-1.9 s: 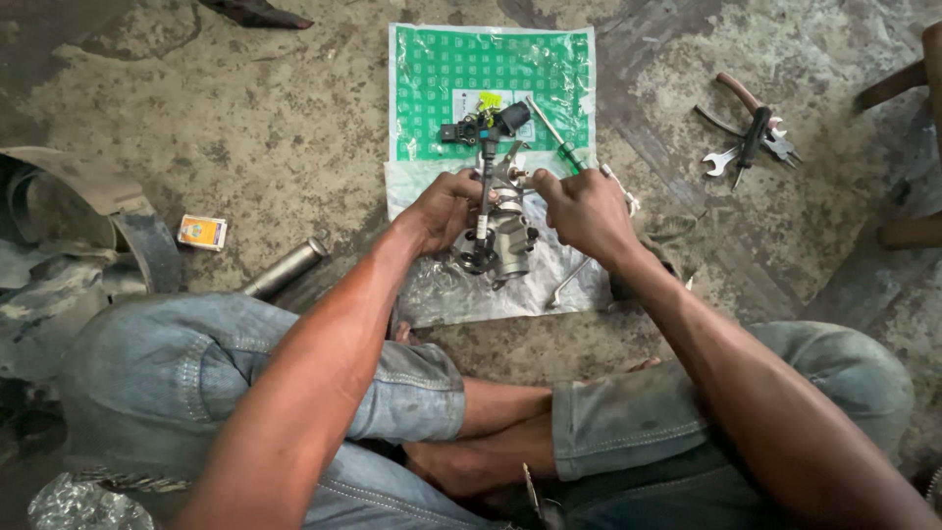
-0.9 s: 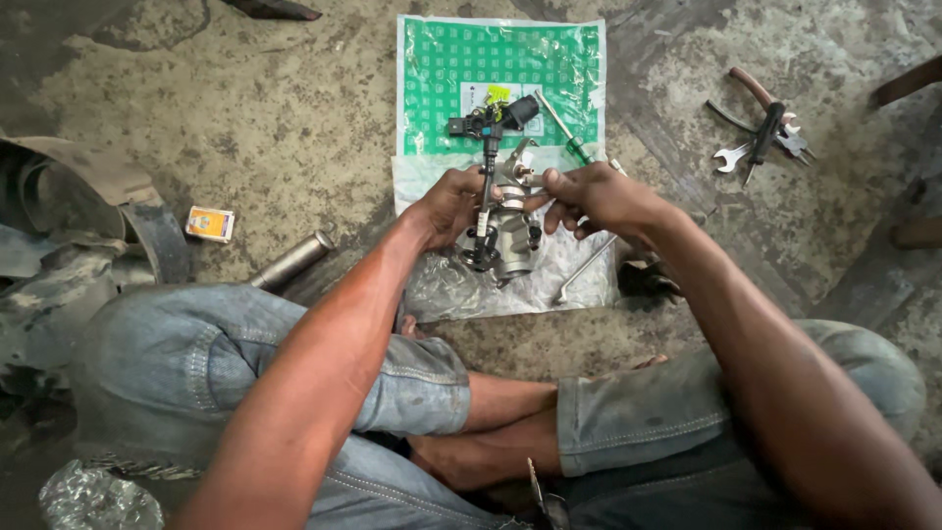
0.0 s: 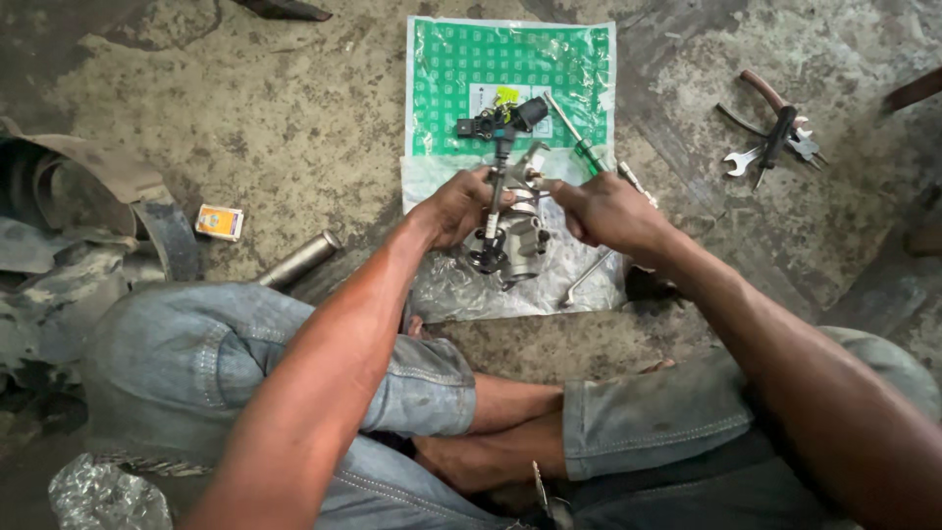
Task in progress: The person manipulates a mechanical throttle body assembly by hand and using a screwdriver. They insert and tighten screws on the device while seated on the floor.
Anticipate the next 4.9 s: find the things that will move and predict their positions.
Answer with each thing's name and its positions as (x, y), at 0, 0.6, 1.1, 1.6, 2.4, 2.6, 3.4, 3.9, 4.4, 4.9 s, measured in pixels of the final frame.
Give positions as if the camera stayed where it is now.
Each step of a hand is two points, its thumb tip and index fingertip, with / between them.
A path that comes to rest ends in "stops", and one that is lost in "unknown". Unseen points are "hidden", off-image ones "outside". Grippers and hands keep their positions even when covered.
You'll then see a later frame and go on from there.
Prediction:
right hand: (553, 183)/(573, 231) (559, 211)/(560, 194) (564, 177)/(556, 208) (555, 212)/(574, 199) (560, 214)/(577, 191) (550, 218)/(567, 200) (551, 207)/(558, 194) (549, 207)/(574, 202) (553, 191)/(562, 226) (561, 217)/(557, 196)

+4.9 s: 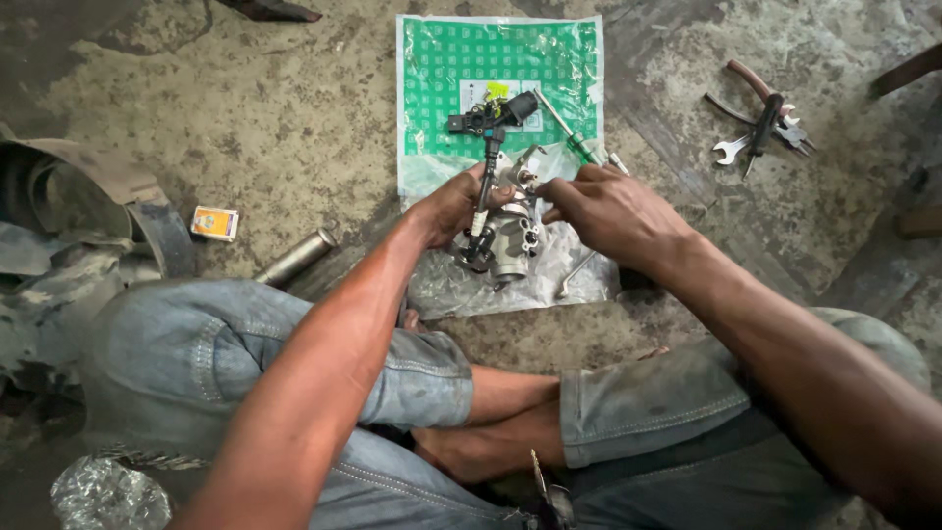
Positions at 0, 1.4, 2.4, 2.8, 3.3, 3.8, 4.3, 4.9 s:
small L-shaped hex key: (530, 194) (528, 200) (526, 189) (523, 172) (522, 171) (510, 201) (510, 202) hidden
left hand: (514, 187)/(520, 175) (512, 189)/(519, 175) (511, 176)/(516, 173) (489, 193)/(509, 169) (491, 191)/(513, 167) (497, 193)/(513, 167) (499, 194)/(509, 160) (501, 199)/(504, 157)
right hand: (552, 211)/(548, 191) (536, 207)/(560, 194) (537, 193)/(545, 183) (539, 185)/(540, 181) (525, 195)/(528, 187) (519, 205)/(515, 196) (526, 210)/(523, 208) (532, 217)/(521, 193)

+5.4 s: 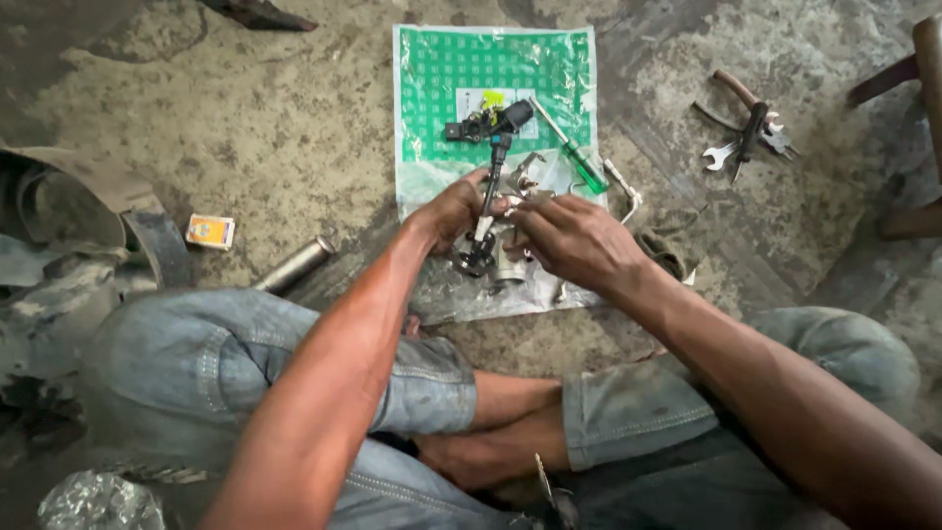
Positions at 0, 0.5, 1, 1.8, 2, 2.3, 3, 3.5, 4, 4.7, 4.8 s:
metal throttle body assembly with black hose: (500, 231) (505, 233) (508, 235) (512, 226) (513, 227) (516, 229) (518, 228) (524, 228) (513, 226) stops
small L-shaped hex key: hidden hidden hidden hidden hidden hidden hidden (537, 205) (534, 186) (514, 201) (515, 200)
left hand: (510, 200)/(512, 176) (502, 212)/(515, 173) (513, 208)/(516, 176) (527, 202)/(533, 173) (531, 202)/(521, 166) (535, 208)/(516, 161) (545, 216)/(519, 156) (517, 201)/(514, 162) (505, 201)/(521, 168) (497, 199)/(510, 163) (497, 197)/(513, 163)
right hand: (523, 243)/(513, 216) (520, 194)/(528, 198) (518, 169)/(541, 193) (528, 177)/(540, 193) (528, 175)/(541, 191) (540, 159)/(546, 198) (541, 151)/(560, 181) (543, 189)/(542, 197) (540, 178)/(540, 182) (532, 197)/(522, 194) (529, 201)/(522, 195)

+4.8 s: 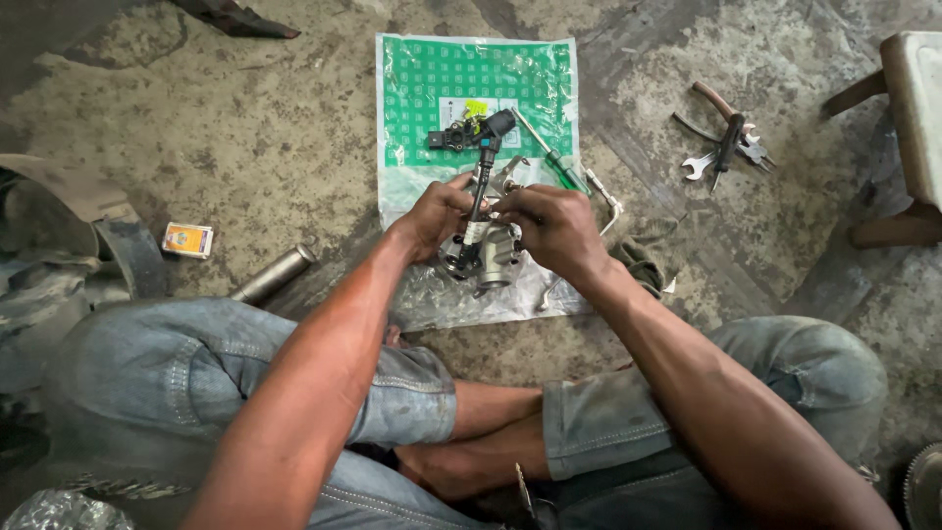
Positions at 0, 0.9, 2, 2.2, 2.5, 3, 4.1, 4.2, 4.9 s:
left hand: (478, 206)/(494, 173) (482, 206)/(492, 179) (471, 218)/(498, 180) (508, 221)/(504, 177) (507, 212)/(506, 187) (519, 206)/(509, 187) (514, 220)/(507, 178) (508, 217)/(505, 179) (513, 217)/(495, 169)
right hand: (509, 211)/(501, 205) (514, 213)/(499, 210) (512, 232)/(505, 210) (511, 225)/(506, 217) (513, 214)/(514, 213) (522, 197)/(511, 200) (519, 161)/(516, 201) (520, 160)/(518, 196) (533, 171)/(538, 174)

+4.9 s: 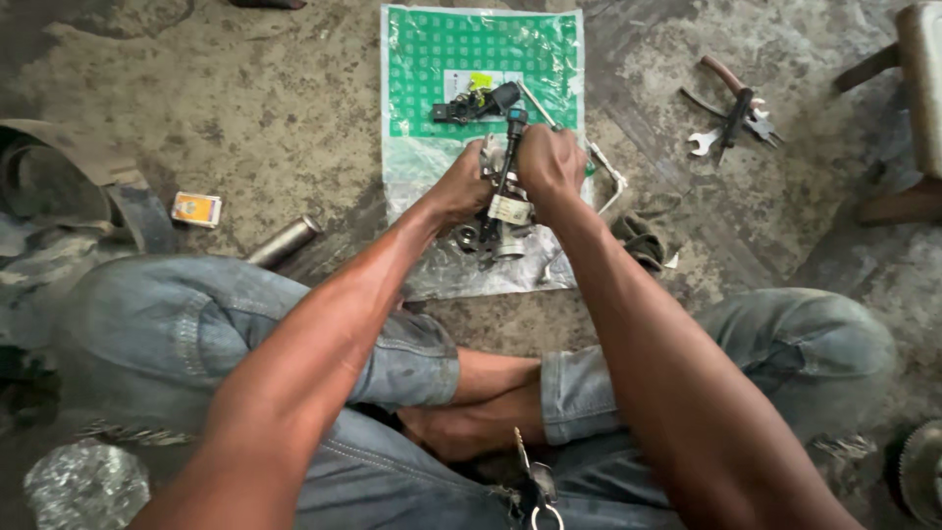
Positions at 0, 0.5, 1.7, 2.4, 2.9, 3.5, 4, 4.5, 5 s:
small L-shaped hex key: hidden hidden (522, 138) hidden hidden hidden hidden (499, 128) (501, 124)
left hand: (517, 186)/(501, 139) (513, 179)/(508, 137) (501, 176)/(505, 125) (505, 177)/(511, 129) (498, 179)/(500, 125) (510, 180)/(508, 122) (508, 183)/(497, 125) (508, 183)/(504, 127) (498, 184)/(506, 126)
right hand: (539, 137)/(544, 142) (536, 131)/(536, 150) (526, 122)/(527, 128) (519, 131)/(515, 132) (531, 125)/(518, 133) (518, 131)/(509, 135) (513, 148)/(512, 145) (516, 146)/(516, 141) (514, 134)/(517, 143)

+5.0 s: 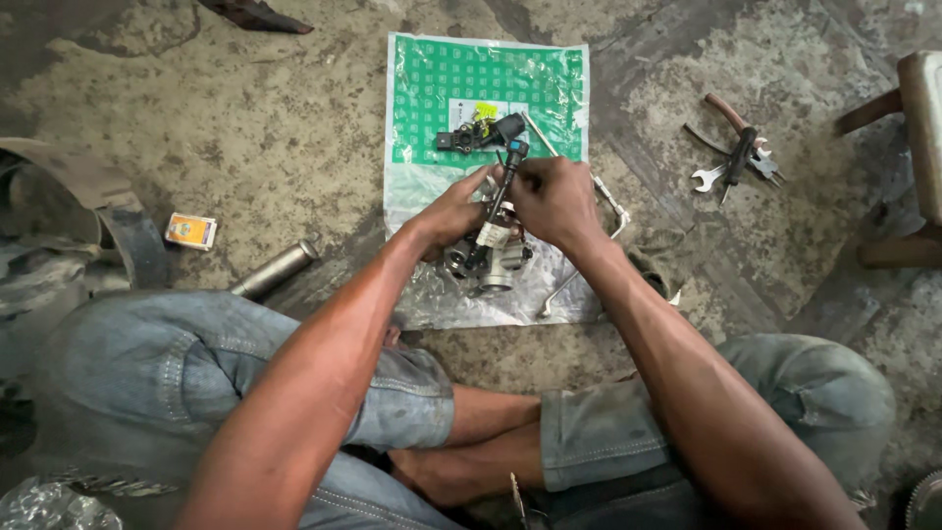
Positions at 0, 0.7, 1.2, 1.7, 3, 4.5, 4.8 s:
small L-shaped hex key: (502, 165) hidden hidden hidden (507, 188) hidden hidden
left hand: (497, 221)/(506, 162) (494, 209)/(508, 167) (487, 212)/(506, 166) (507, 219)/(503, 190) (495, 216)/(494, 194) (489, 214)/(500, 197) (494, 212)/(496, 202)
right hand: (514, 176)/(518, 183) (511, 160)/(528, 190) (528, 163)/(530, 184) (531, 174)/(539, 189) (517, 183)/(520, 191) (519, 168)/(534, 186) (529, 163)/(532, 188)

